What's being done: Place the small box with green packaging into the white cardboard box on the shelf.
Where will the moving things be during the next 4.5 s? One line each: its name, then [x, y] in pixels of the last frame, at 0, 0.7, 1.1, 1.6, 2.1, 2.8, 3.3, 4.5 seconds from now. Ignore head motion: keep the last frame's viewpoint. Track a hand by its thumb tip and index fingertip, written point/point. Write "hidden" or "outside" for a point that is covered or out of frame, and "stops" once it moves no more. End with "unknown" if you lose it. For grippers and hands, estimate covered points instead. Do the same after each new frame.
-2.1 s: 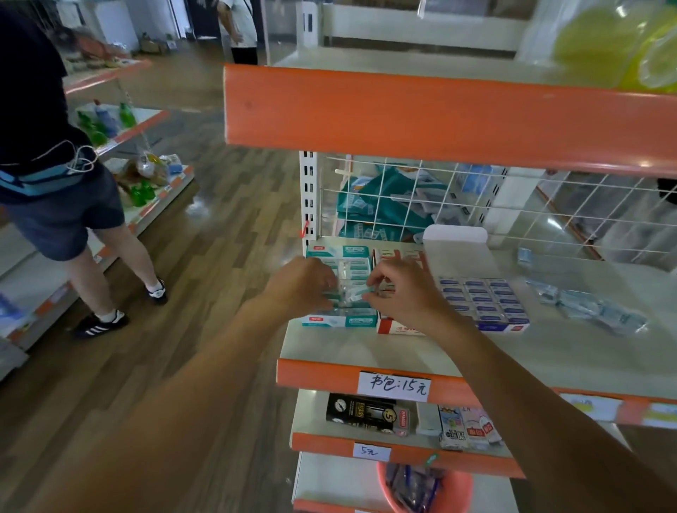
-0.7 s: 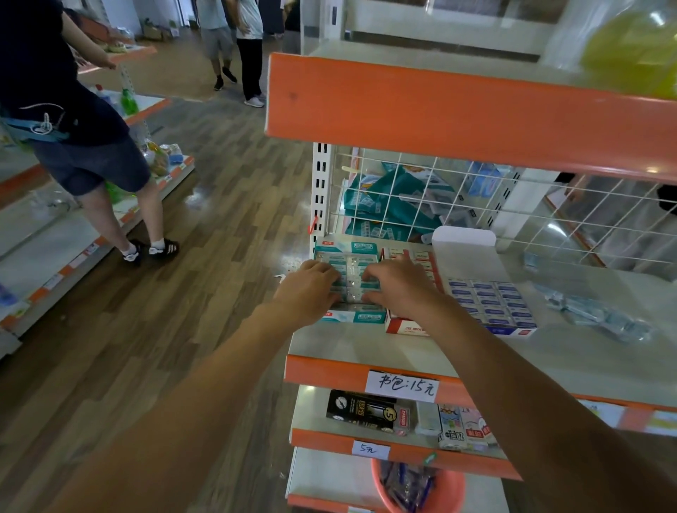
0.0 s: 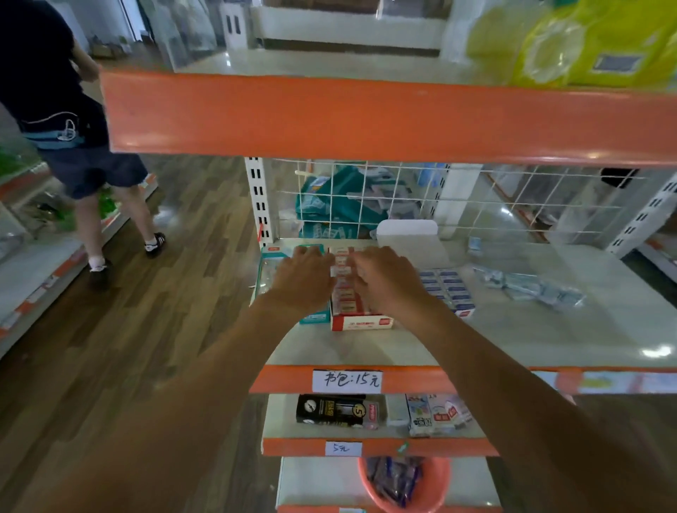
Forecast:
small green-and-white box: hidden hidden hidden [544, 290] [538, 289] [481, 273] [403, 266] [287, 298]
small green-and-white box: hidden hidden hidden [577, 311] [592, 308] [533, 277] [444, 257] [319, 280]
left hand: [337, 272]/[334, 257] [501, 285]/[498, 267] [540, 300]/[538, 280] [521, 292]/[536, 274] [527, 295]/[535, 280] [478, 282]/[481, 262] [397, 273]/[404, 252] [289, 308]/[291, 295]
right hand: [345, 274]/[349, 261] [528, 294]/[527, 271] [559, 320]/[563, 290] [579, 323]/[579, 312] [594, 317]/[590, 296] [528, 275]/[521, 266] [444, 267]/[440, 248] [317, 286]/[314, 268]

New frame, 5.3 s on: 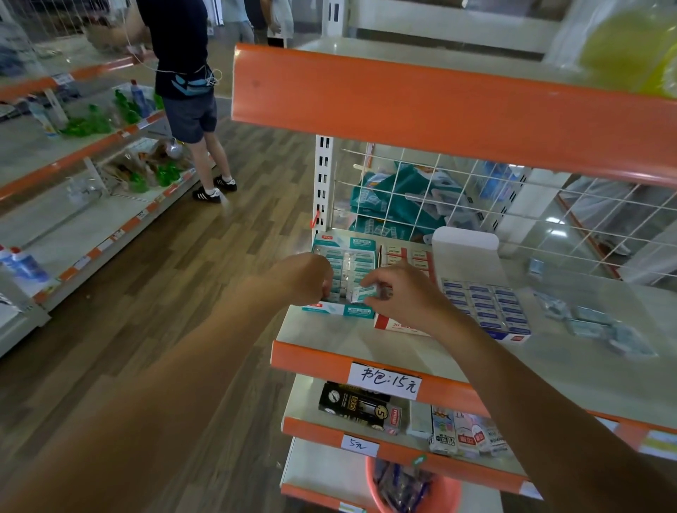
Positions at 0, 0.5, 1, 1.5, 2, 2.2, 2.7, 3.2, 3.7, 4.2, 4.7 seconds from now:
small green-and-white box: hidden hidden hidden hidden hidden hidden [579, 309] [568, 307] [580, 310] [553, 290] [481, 262]
small green-and-white box: hidden hidden hidden hidden hidden hidden [594, 331] [586, 336] [587, 335] [591, 299] [513, 274]
left hand: [326, 286]/[329, 284] [327, 284]/[334, 273] [331, 283]/[335, 276] [335, 284]/[335, 271] [384, 268]/[387, 256] [447, 271]/[450, 254] [564, 307]/[564, 297] [545, 313]/[544, 299] [571, 309]/[577, 292] [550, 296]/[548, 275] [477, 273]/[475, 252]
right hand: [365, 298]/[361, 281] [357, 303]/[350, 290] [360, 293]/[353, 278] [355, 297]/[355, 274] [414, 278]/[415, 258] [473, 287]/[475, 256] [590, 333]/[592, 302] [592, 345]/[582, 328] [587, 339]/[586, 316] [582, 305]/[589, 288] [511, 291]/[515, 261]

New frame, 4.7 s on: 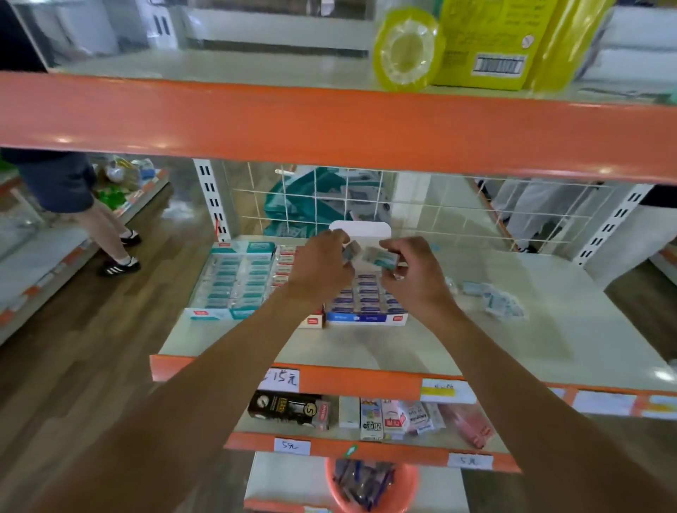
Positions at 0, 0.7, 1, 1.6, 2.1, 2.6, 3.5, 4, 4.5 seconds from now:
small green-and-white box: [351, 251] [249, 248] [235, 255] [229, 261] [230, 259] [230, 262] [230, 266] hidden hidden
small green-and-white box: [382, 258] [287, 253] [267, 255] [254, 258] [254, 257] [258, 256] [258, 263] hidden hidden
left hand: [350, 262]/[349, 242] [259, 262]/[261, 245] [230, 269]/[235, 249] [221, 260]/[228, 252] [225, 260]/[231, 251] [226, 252]/[229, 248] [227, 266]/[232, 255] [263, 255]/[261, 236] [389, 269]/[391, 245]
right hand: [383, 275]/[384, 246] [282, 263]/[283, 242] [263, 261]/[268, 245] [254, 260]/[256, 246] [254, 258]/[256, 252] [255, 256]/[254, 254] [255, 262]/[257, 259] [279, 259]/[287, 240] [417, 278]/[428, 251]

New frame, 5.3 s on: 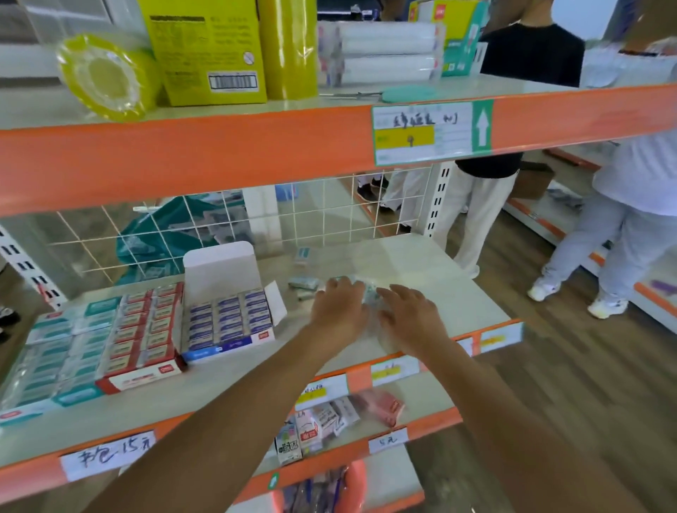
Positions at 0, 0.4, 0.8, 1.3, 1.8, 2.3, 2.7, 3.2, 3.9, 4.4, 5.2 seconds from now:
small green-and-white box: hidden hidden [344, 307] [276, 293] [193, 300] [133, 310] [92, 312] [57, 332] [56, 341] [61, 341] [60, 345]
small green-and-white box: hidden hidden [369, 311] [308, 291] [221, 287] [174, 293] [147, 298] [106, 320] [90, 328] [90, 331] [95, 332]
left hand: [365, 300]/[360, 286] [358, 303]/[358, 295] [341, 317]/[339, 299] [276, 302]/[271, 295] [204, 314]/[195, 291] [143, 318]/[133, 294] [106, 318]/[91, 302] [63, 337]/[54, 320] [44, 348]/[51, 327] [48, 342]/[65, 326] [45, 335]/[62, 332]
right hand: [382, 315]/[382, 298] [384, 316]/[384, 308] [370, 317]/[367, 296] [305, 302]/[300, 277] [216, 300]/[215, 274] [176, 312]/[163, 276] [152, 308]/[137, 286] [97, 329]/[98, 307] [84, 338]/[88, 332] [80, 335]/[89, 332] [91, 330]/[96, 323]

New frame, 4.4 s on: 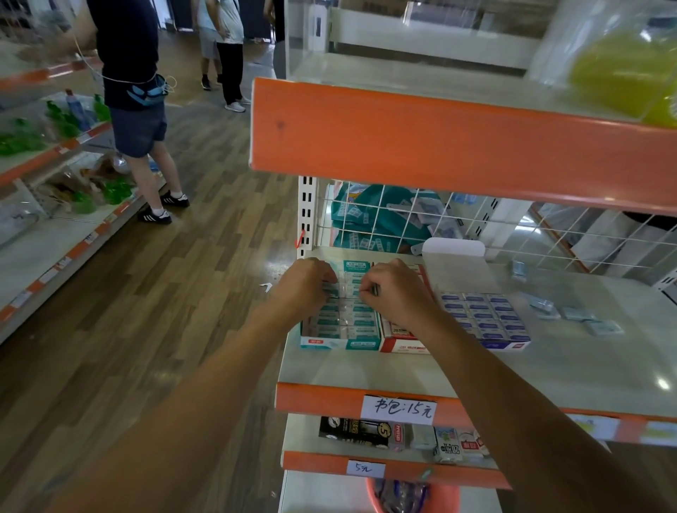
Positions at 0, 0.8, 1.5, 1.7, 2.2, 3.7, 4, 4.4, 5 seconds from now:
small green-and-white box: [575, 313] [575, 313] [575, 313] [575, 313] [575, 313] [583, 329] [564, 307] [490, 281] [405, 281]
small green-and-white box: [604, 327] [604, 327] [604, 327] [604, 327] [604, 327] [613, 344] [593, 318] [511, 291] [439, 282]
left hand: [325, 287]/[334, 277] [331, 281]/[331, 280] [455, 284]/[453, 265] [506, 296]/[505, 273] [580, 325]/[581, 306] [599, 344]/[594, 314] [582, 318]/[584, 304] [514, 287]/[507, 273] [412, 293]/[414, 273]
right hand: [358, 290]/[360, 289] [365, 289]/[364, 283] [475, 293]/[481, 264] [525, 310]/[530, 281] [616, 351]/[628, 322] [603, 365]/[619, 348] [597, 327]/[607, 314] [518, 305]/[521, 290] [437, 292]/[445, 277]

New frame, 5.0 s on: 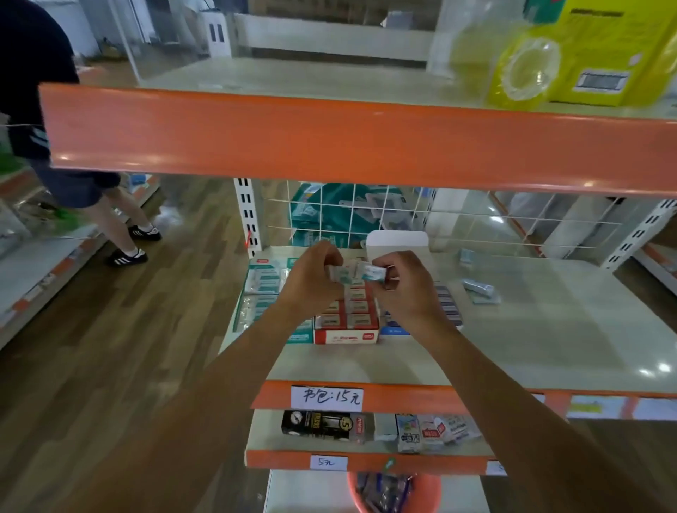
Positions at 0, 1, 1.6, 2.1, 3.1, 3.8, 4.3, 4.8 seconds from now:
small green-and-white box: [341, 274] [276, 298] [272, 298] [273, 301] hidden hidden hidden hidden
small green-and-white box: [372, 273] [305, 292] [299, 295] [298, 297] hidden hidden hidden hidden
left hand: [344, 285]/[342, 264] [264, 292]/[276, 287] [263, 300]/[265, 286] [263, 297]/[269, 292] [323, 278]/[322, 259] [473, 292]/[470, 275] [482, 298]/[483, 283] [483, 290]/[472, 277]
right hand: [368, 282]/[376, 267] [305, 298]/[310, 278] [296, 299]/[298, 281] [293, 296]/[299, 286] [347, 282]/[355, 265] [497, 309]/[497, 286] [504, 314]/[496, 295] [505, 316]/[502, 309]

